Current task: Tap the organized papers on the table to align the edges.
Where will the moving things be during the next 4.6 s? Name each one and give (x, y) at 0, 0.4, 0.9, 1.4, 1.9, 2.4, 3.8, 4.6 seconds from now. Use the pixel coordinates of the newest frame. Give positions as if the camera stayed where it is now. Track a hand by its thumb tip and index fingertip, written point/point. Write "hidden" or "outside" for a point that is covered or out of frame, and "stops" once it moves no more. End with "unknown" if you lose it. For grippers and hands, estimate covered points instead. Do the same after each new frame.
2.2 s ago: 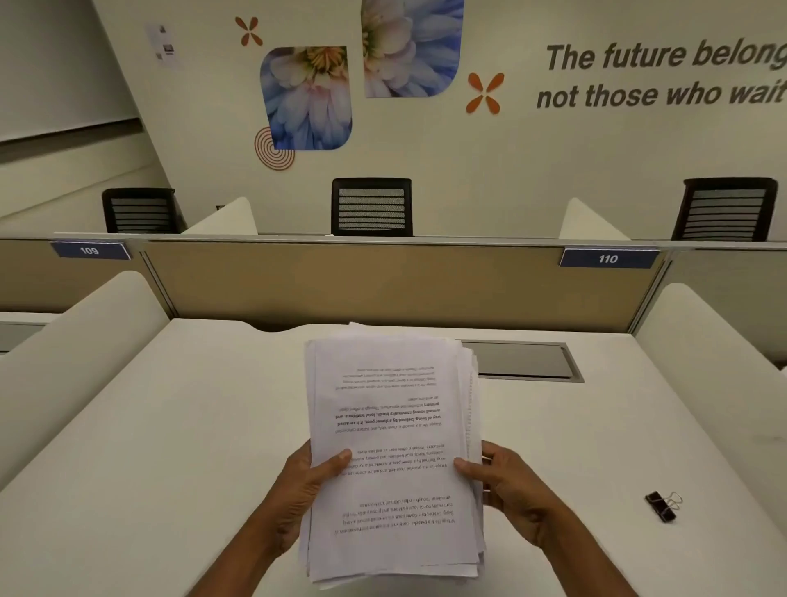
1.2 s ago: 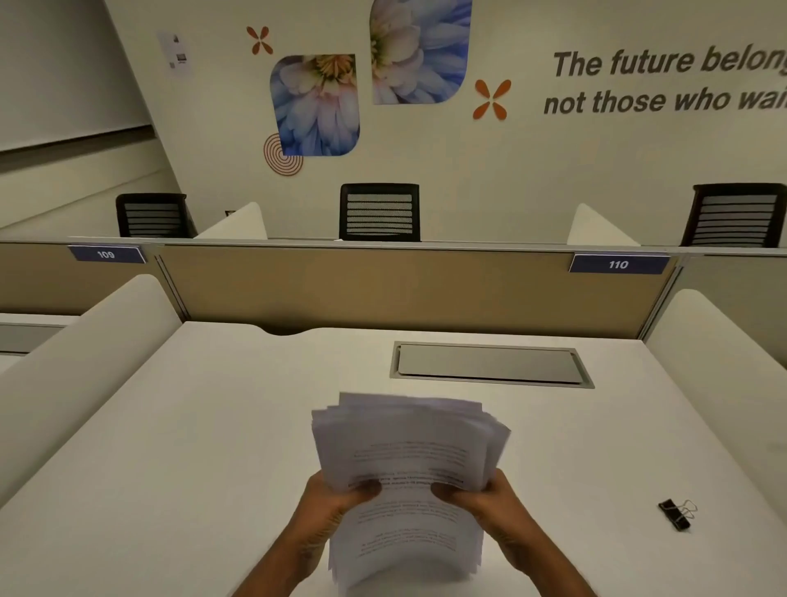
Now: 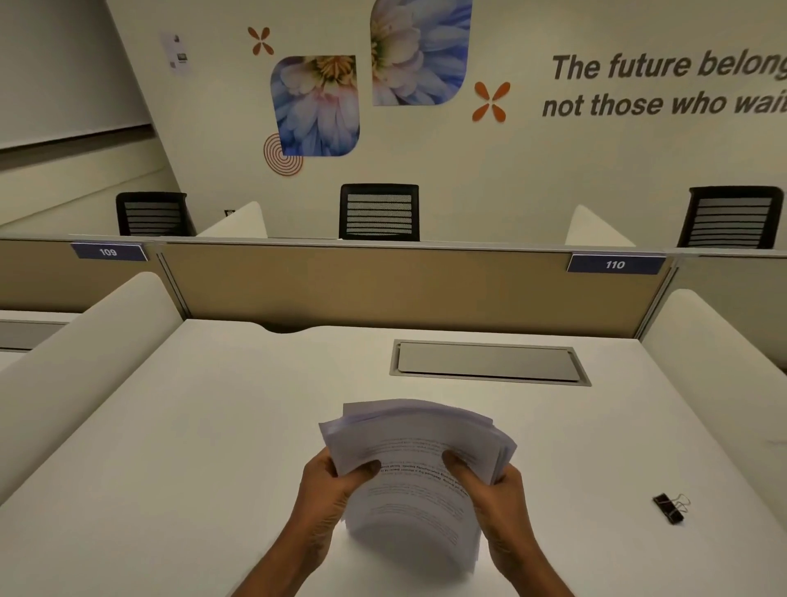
stack of printed white papers: (413, 480) (414, 476) (436, 452) (447, 446) (425, 433) (415, 481) stops
left hand: (382, 466)/(374, 442) (387, 455)/(381, 434) (384, 481)/(381, 479) (366, 475)/(367, 451) (361, 443)/(354, 425) (367, 506)/(352, 474) (364, 480)/(358, 458) (339, 436)/(351, 460)
right hand: (446, 454)/(447, 444) (447, 438)/(446, 430) (477, 427)/(474, 420) (511, 438)/(511, 422) (514, 471)/(510, 449) (481, 502)/(480, 471) (476, 478)/(478, 459) (493, 439)/(479, 465)

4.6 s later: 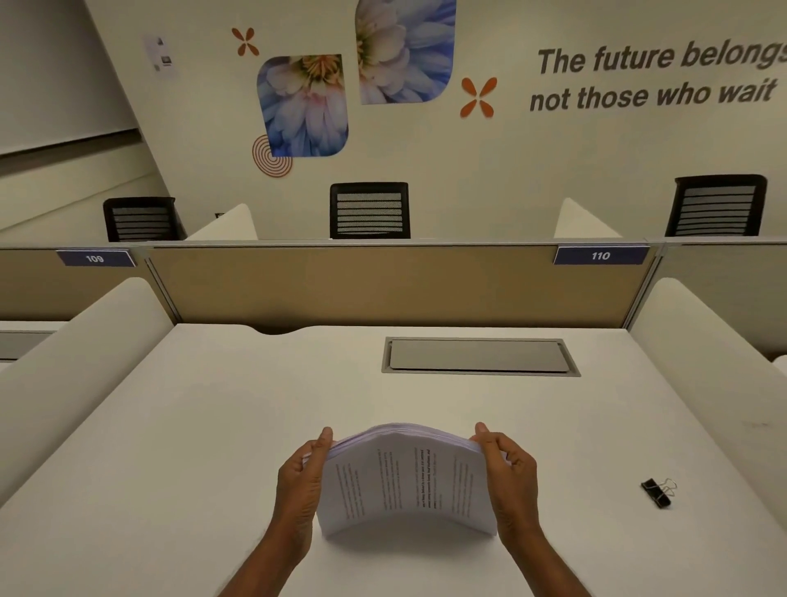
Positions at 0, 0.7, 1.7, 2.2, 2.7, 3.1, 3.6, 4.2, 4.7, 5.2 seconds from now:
stack of printed white papers: (403, 476) (407, 480) (429, 467) (395, 445) (405, 467) (400, 468) (396, 460) (399, 468) (414, 461) (441, 476)
left hand: (327, 433)/(341, 457) (355, 490)/(344, 469) (352, 486)/(349, 483) (365, 468)/(362, 446) (379, 463)/(375, 446) (374, 449)/(366, 420) (367, 432)/(366, 419) (360, 422)/(375, 433) (367, 378)/(385, 381) (419, 385)/(428, 403)
right hand: (480, 431)/(467, 457) (465, 475)/(462, 455) (483, 469)/(487, 460) (450, 487)/(456, 470) (439, 462)/(436, 440) (424, 442)/(425, 421) (422, 427)/(419, 415) (435, 430)/(423, 430) (453, 415)/(450, 416) (522, 418)/(519, 405)

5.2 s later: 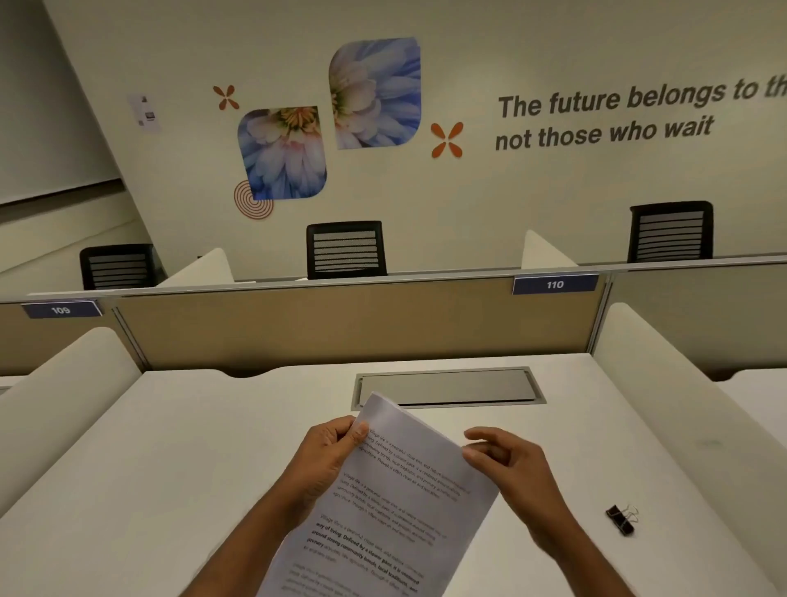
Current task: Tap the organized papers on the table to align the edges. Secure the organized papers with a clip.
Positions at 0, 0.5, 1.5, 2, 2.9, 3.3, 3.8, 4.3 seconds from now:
stack of printed white papers: (387, 517) (366, 523) (475, 527) (496, 523) (476, 529) (454, 540) (448, 551) (440, 558)
black binder clip: (621, 519) (621, 519) (622, 516) (623, 514) (582, 460) (542, 439) (519, 440) (503, 434)
left hand: (365, 424)/(376, 441) (390, 425)/(398, 449) (497, 448)/(500, 473) (517, 461)/(518, 482) (506, 460)/(505, 478) (497, 460)/(495, 478) (493, 468)/(490, 482) (488, 471)/(486, 485)
right hand: (466, 451)/(464, 438) (407, 417)/(403, 430) (568, 435)/(561, 452) (627, 511)/(637, 516) (583, 460)/(581, 457) (540, 421)/(535, 427) (516, 425)/(515, 427) (496, 425)/(498, 413)

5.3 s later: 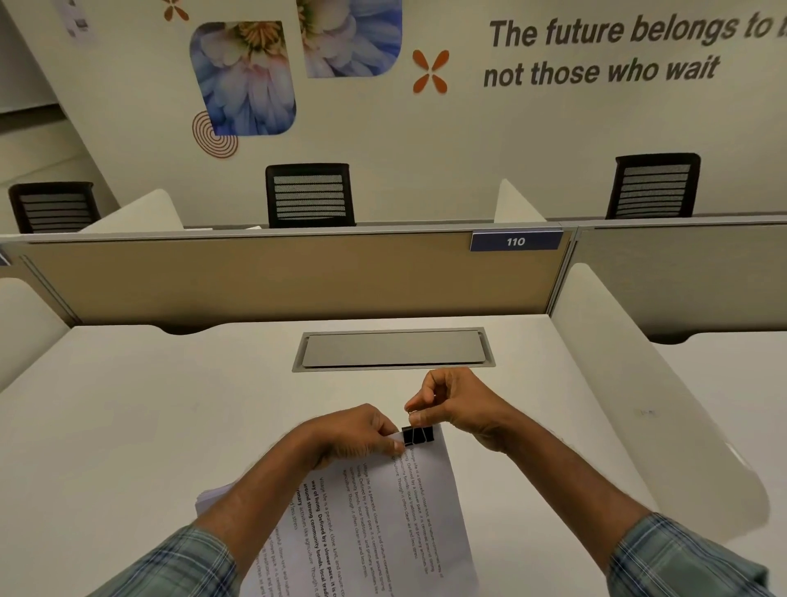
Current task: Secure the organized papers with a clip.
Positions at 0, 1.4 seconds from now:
stack of printed white papers: (344, 532) (513, 446)
black binder clip: (418, 434) (441, 374)
left hand: (407, 444)/(406, 461) (460, 408)/(463, 401)
right hand: (413, 420)/(426, 407) (546, 448)/(546, 436)

